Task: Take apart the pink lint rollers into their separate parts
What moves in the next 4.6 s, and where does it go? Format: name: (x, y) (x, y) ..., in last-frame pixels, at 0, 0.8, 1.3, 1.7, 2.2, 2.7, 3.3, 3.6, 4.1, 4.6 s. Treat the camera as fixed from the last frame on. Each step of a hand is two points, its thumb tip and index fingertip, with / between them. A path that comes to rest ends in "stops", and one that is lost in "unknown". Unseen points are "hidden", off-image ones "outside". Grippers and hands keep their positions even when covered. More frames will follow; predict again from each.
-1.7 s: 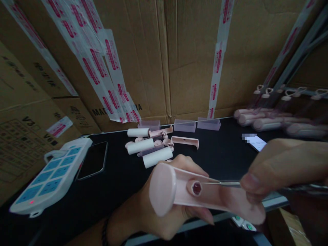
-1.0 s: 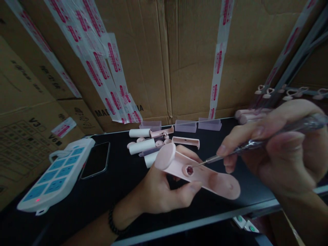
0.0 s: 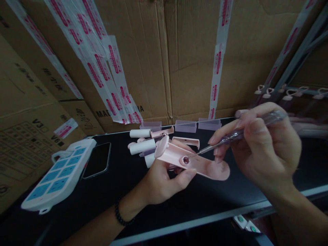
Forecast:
pink roller frame: (192, 163) (189, 158) (193, 162) (187, 160) (189, 164) (189, 166) (191, 169) (190, 163) (194, 163) (194, 162)
clear-handled screwdriver: (238, 135) (254, 158) (246, 144) (221, 139) (221, 149) (219, 150) (220, 151) (226, 151) (235, 155) (250, 167)
left hand: (195, 173)/(195, 157) (195, 167)/(196, 153) (195, 173)/(196, 156) (188, 166)/(185, 158) (189, 168)/(186, 162) (190, 171)/(187, 162) (193, 176)/(187, 168) (196, 171)/(189, 164) (198, 173)/(192, 167) (204, 172)/(199, 165)
right hand: (249, 122)/(246, 127) (273, 162)/(269, 155) (263, 136)/(255, 139) (230, 132)/(228, 132) (219, 147)/(221, 149) (219, 149)/(221, 149) (217, 152)/(219, 151) (217, 156)/(222, 154) (217, 162)/(225, 158) (220, 175)/(226, 173)

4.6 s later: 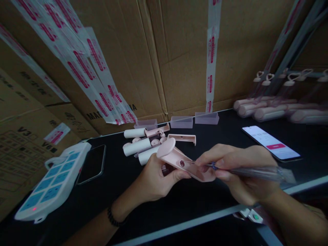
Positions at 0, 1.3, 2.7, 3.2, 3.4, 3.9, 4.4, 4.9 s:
pink roller frame: (186, 164) (187, 172) (192, 167) (183, 182) (186, 176) (192, 182) stops
clear-handled screwdriver: (243, 172) (260, 180) (276, 139) (261, 184) (256, 166) (266, 164) (267, 166) (270, 168)
left hand: (195, 176)/(191, 167) (194, 181)/(191, 170) (194, 185)/(198, 156) (195, 189)/(185, 155) (190, 185)/(180, 143) (180, 182)/(192, 168) (180, 186)/(194, 171) (182, 186)/(194, 174)
right hand: (211, 180)/(215, 181) (215, 193)/(222, 202) (279, 139)/(286, 132) (242, 178)/(256, 181) (242, 159)/(253, 164) (262, 161)/(271, 162) (267, 164)/(271, 164) (264, 167)/(269, 165)

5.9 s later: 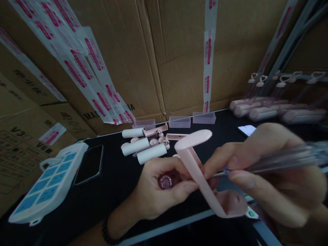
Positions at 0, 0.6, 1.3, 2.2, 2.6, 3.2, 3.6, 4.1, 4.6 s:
pink roller frame: (203, 180) (186, 170) (179, 148) (202, 136) stops
clear-handled screwdriver: (266, 164) (209, 134) (201, 150) (211, 128) (211, 131) (219, 133) stops
translucent purple handle tube: (166, 181) (163, 169) (162, 158) (164, 137) (167, 142) (173, 152) (176, 155) (182, 161) (176, 162)
pink heart-loop cap: hidden hidden hidden (190, 133) (194, 134) (191, 151) (192, 152) (192, 154) (193, 156)
left hand: (199, 187)/(196, 190) (191, 172)/(188, 164) (183, 155)/(179, 144) (164, 137)/(158, 136) (171, 145)/(161, 144) (174, 156)/(173, 152) (174, 158)/(176, 155) (180, 160)/(178, 160) (185, 167)/(175, 166)
right hand: (226, 188)/(239, 176) (195, 136)/(200, 139) (187, 163)/(187, 160) (213, 128)/(209, 129) (213, 130)/(210, 129) (189, 158)/(177, 149) (182, 160)/(181, 161) (183, 147)/(190, 164) (189, 145)/(192, 161)

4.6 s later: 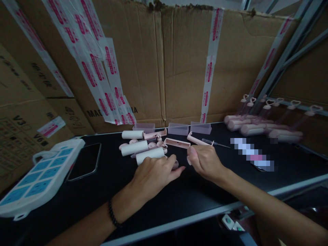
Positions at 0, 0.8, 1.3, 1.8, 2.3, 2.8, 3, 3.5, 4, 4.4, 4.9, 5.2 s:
pink heart-loop cap: (190, 160) (183, 155) (186, 162) stops
pink roller frame with heart-topped handle: (256, 123) (256, 123) (256, 123) (229, 134) (190, 149) (188, 151) (194, 152) (212, 145) (198, 145) (187, 153) (197, 160) (192, 171)
translucent purple roller cover: (254, 131) (254, 131) (254, 131) (227, 146) (185, 170) (182, 170) (178, 167) (165, 160) (164, 147) (160, 149) stops
white lint roll: (253, 130) (253, 130) (253, 130) (224, 146) (185, 167) (182, 166) (180, 162) (203, 156) (191, 156) (187, 172) (173, 162) (182, 169)
pink roller frame: (177, 143) (183, 135) (177, 139) stops
left hand: (182, 169)/(173, 168) (172, 167)/(178, 163) (163, 153)/(168, 148) (165, 147)/(168, 144) (181, 167)/(179, 146) (182, 162)/(176, 145) (181, 157)/(173, 139) (164, 164)/(167, 146) (167, 157)/(169, 133) (178, 170)/(186, 160) (182, 171)/(179, 153) (186, 175)/(192, 163)
right hand: (188, 149)/(189, 164) (181, 152)/(184, 148) (258, 112)/(265, 110) unknown

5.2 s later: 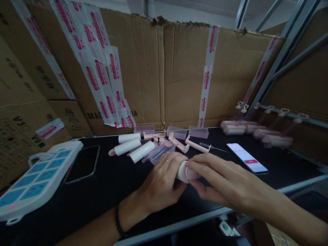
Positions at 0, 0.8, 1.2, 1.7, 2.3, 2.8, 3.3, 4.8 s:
pink roller frame with heart-topped handle: (191, 173) (183, 171) (184, 172) (186, 176) (185, 172) (204, 175) (205, 173) (204, 167)
white lint roll: (182, 172) (176, 172) (177, 173) (174, 171) (169, 163) (154, 148) (168, 154) (173, 163)
pink roll end cap: hidden hidden hidden hidden (167, 146) (150, 133) (169, 144) (183, 161)
left hand: (185, 177)/(191, 165) (187, 177)/(184, 167) (187, 177)/(184, 168) (186, 169)/(184, 157) (178, 155)/(171, 150) (153, 137)/(153, 138) (175, 154)/(169, 142) (178, 169)/(183, 154)
right hand: (197, 179)/(188, 172) (191, 177)/(181, 166) (191, 177)/(181, 167) (188, 159)/(179, 151) (183, 146)/(181, 149) (192, 153)/(187, 157) (193, 151)/(189, 151) (187, 166)/(176, 156)

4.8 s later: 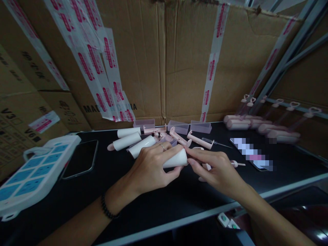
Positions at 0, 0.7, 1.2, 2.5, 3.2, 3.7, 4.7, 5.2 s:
pink roller frame with heart-topped handle: (209, 165) (209, 165) (209, 165) (209, 165) (209, 165) (208, 163) (205, 156) (192, 168)
white lint roll: (174, 159) (174, 161) (175, 160) (149, 139) (140, 159) (144, 165) (141, 164) (138, 163)
pink roll end cap: (186, 157) (185, 160) (185, 158) (170, 173) (168, 171) (168, 171) (168, 171) hidden
left hand: (180, 165)/(185, 150) (179, 167)/(184, 154) (179, 164)/(182, 151) (142, 124)/(145, 127) (142, 158)/(144, 145) (135, 171)/(138, 161) (170, 149)/(182, 132) (194, 177)/(197, 146)
right hand: (190, 162)/(178, 152) (188, 167)/(176, 155) (191, 164)/(179, 147) (162, 185)/(158, 179) (198, 159)/(191, 157) (220, 168)/(213, 159) (213, 161)/(206, 152) (188, 171)/(194, 160)

